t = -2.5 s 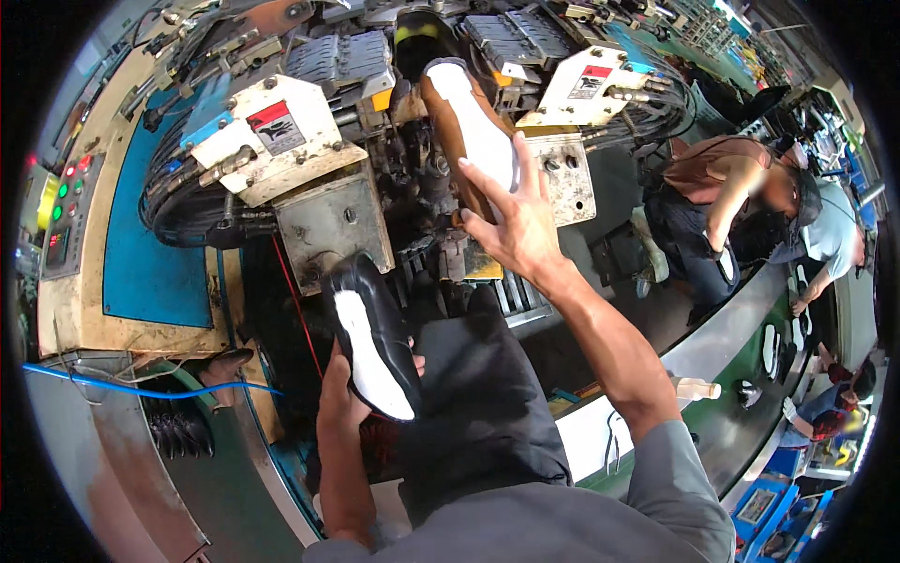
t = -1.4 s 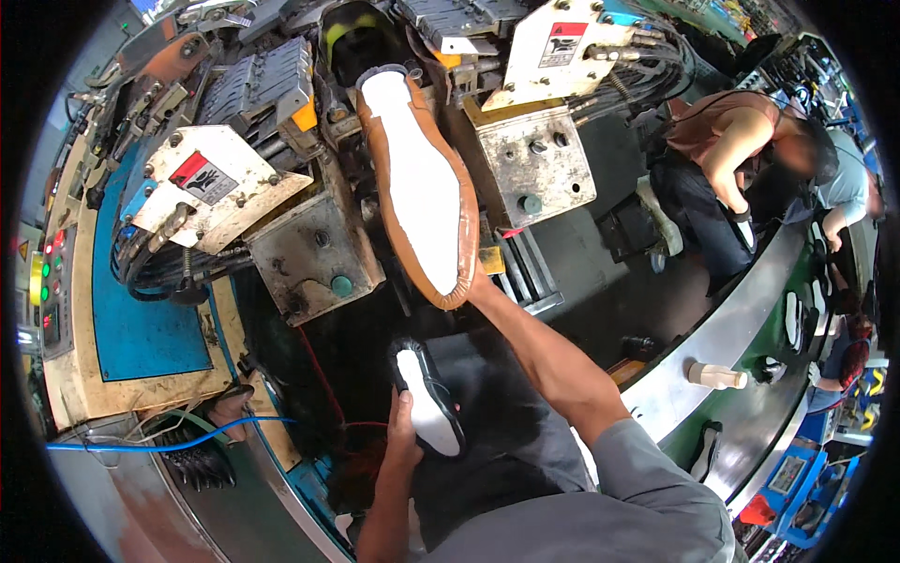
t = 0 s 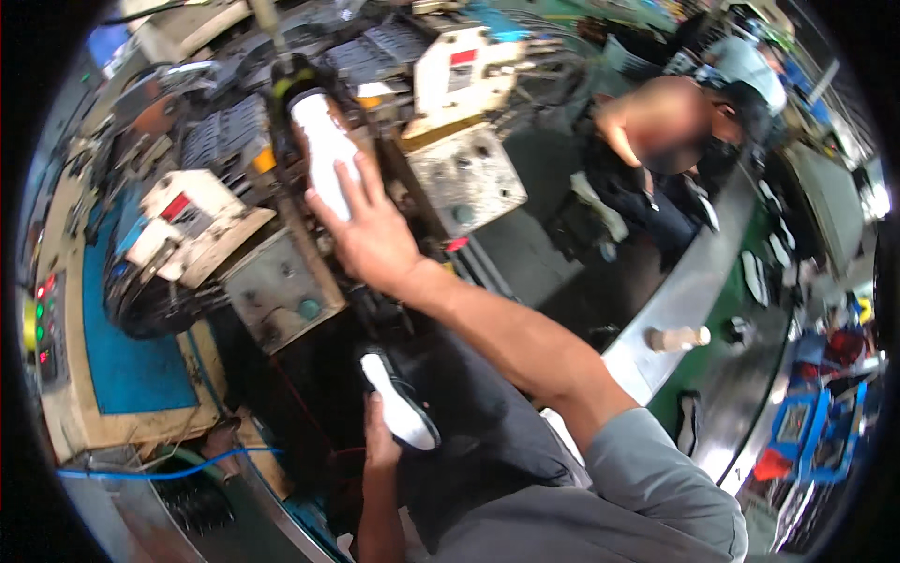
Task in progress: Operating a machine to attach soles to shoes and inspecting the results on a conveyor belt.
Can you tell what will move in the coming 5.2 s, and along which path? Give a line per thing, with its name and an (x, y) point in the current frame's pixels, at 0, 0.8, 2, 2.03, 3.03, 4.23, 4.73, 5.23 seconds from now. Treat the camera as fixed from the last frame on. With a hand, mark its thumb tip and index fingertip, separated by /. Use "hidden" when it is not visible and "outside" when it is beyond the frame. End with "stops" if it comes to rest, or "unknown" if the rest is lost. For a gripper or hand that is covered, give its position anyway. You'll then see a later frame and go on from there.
brown shoe with white insole: (332, 158) hidden hidden hidden (357, 228) stops
black shoe with white insole: (399, 401) (395, 371) (244, 553) (251, 557) hidden outside hidden hidden
black shoe with white insole: hidden hidden hidden hidden (627, 504) (466, 435) (455, 406) (462, 433)
left hand: (369, 396)/(389, 386) (393, 380)/(375, 355) (284, 552)/(271, 544) (282, 557)/(273, 551) (374, 421)/(381, 412) (426, 395)/(425, 379) (412, 420)/(405, 385) (470, 460)/(456, 415)
right hand: (340, 231)/(307, 197) (306, 171)/(284, 127) (509, 349)/(506, 345) (509, 354)/(505, 350) (623, 513)/(635, 503) (474, 460)/(488, 408) (478, 446)/(487, 378) (480, 439)/(489, 397)

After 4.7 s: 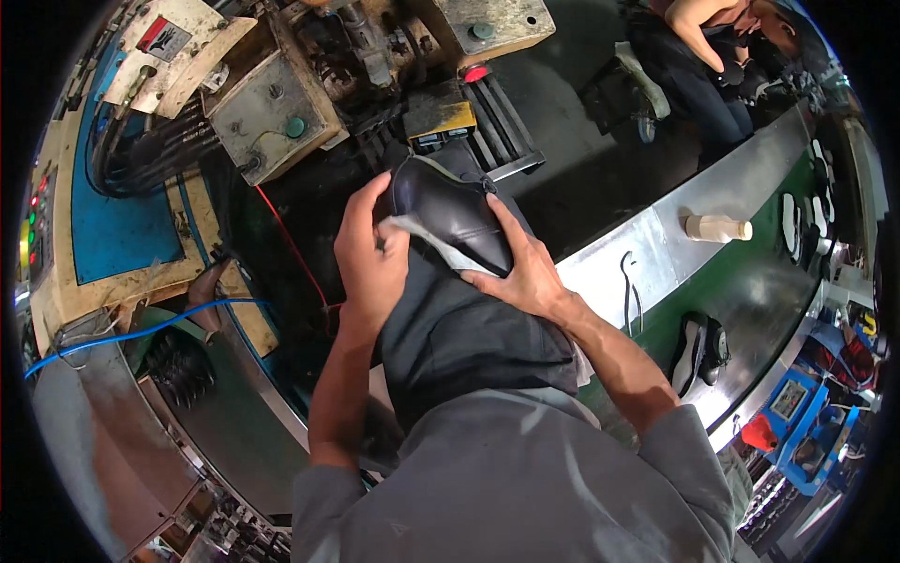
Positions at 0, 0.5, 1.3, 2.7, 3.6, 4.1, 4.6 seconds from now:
brown shoe with white insole: (350, 6) (350, 6) (350, 6) (350, 6) outside (277, 202) (335, 159)
black shoe with white insole: (447, 218) (450, 254) (481, 268) (459, 251) outside outside outside
left hand: (390, 230)/(385, 178) (451, 285)/(440, 215) (468, 223)/(436, 187) (413, 190)/(413, 185) (284, 8)/outside (258, 248)/(289, 205) (358, 215)/(309, 171)
right hand: (471, 280)/(494, 194) (478, 279)/(492, 214) (480, 221)/(482, 194) (497, 310)/(460, 292) (452, 51)/outside (345, 29)/outside outside

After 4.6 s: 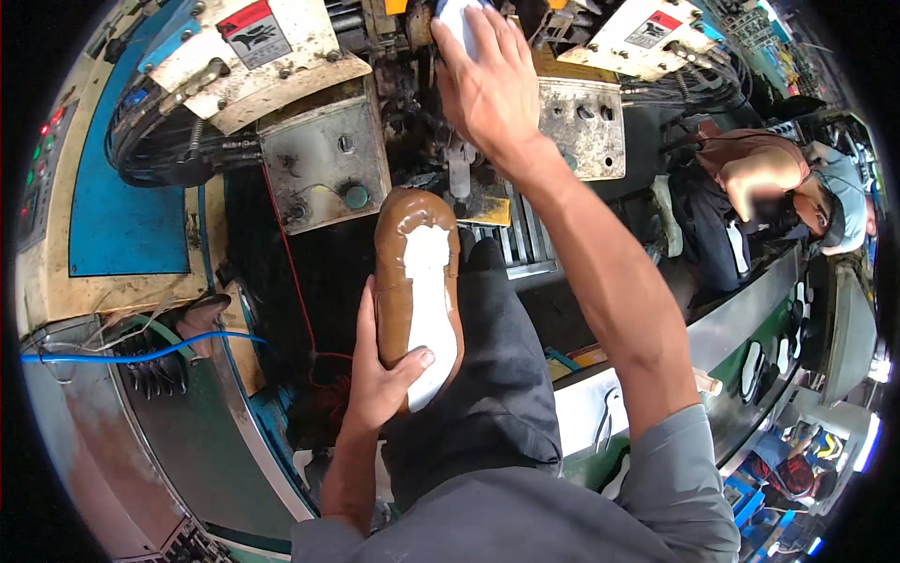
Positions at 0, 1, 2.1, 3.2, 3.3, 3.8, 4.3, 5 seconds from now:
brown shoe with white insole: (418, 296) (398, 316) (191, 452) (196, 444) stops
black shoe with white insole: (461, 25) outside stops
left hand: (425, 355)/(375, 281) (420, 369)/(362, 304) (213, 403)/(209, 396) (186, 152)/(188, 137) (183, 157)/(183, 137) (182, 164)/(183, 145) (186, 161)/(187, 145) (380, 85)/(372, 70)
right hand: (440, 68)/(437, 23) (389, 139)/(410, 60) (515, 335)/(529, 304) (480, 294)/(493, 266) (481, 294)/(493, 266) (484, 295)/(496, 267) (483, 294)/(496, 267) (476, 289)/(487, 267)

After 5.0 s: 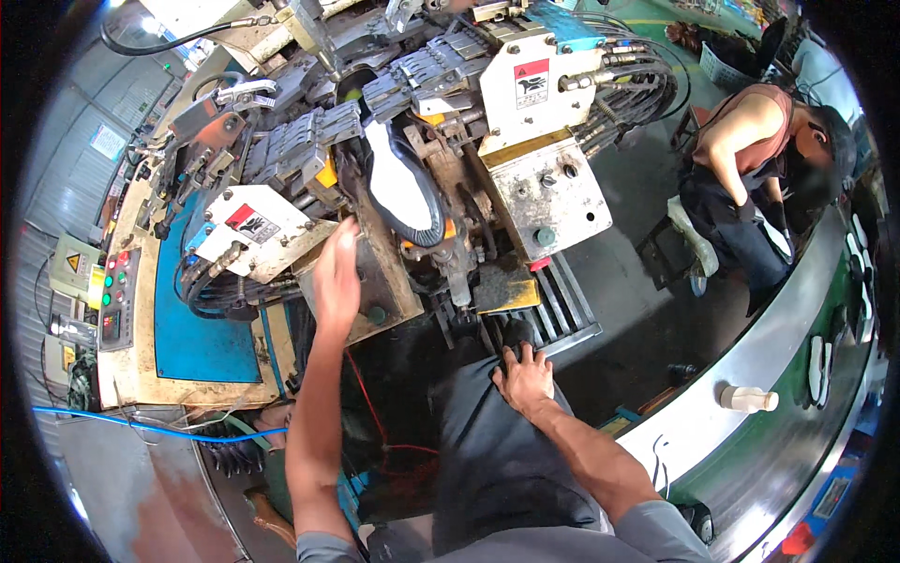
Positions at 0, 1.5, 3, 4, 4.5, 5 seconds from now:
black shoe with white insole: (401, 183) (544, 505) (639, 471) (638, 473) (638, 471) (631, 477)
metal lasting pliers: (660, 462) (660, 462) (683, 438) (699, 439) (666, 426) (657, 434)
left hand: (347, 237)/(346, 222) (512, 482)/(499, 444) (626, 463)/(626, 430) (629, 459)/(631, 434) (627, 460)/(630, 439) (626, 455)/(632, 445)
right hand: (498, 372)/(508, 350) (533, 528)/(522, 489) (675, 455)/(656, 464) (677, 451)/(686, 445) (670, 455)/(675, 443) (655, 464)/(664, 456)

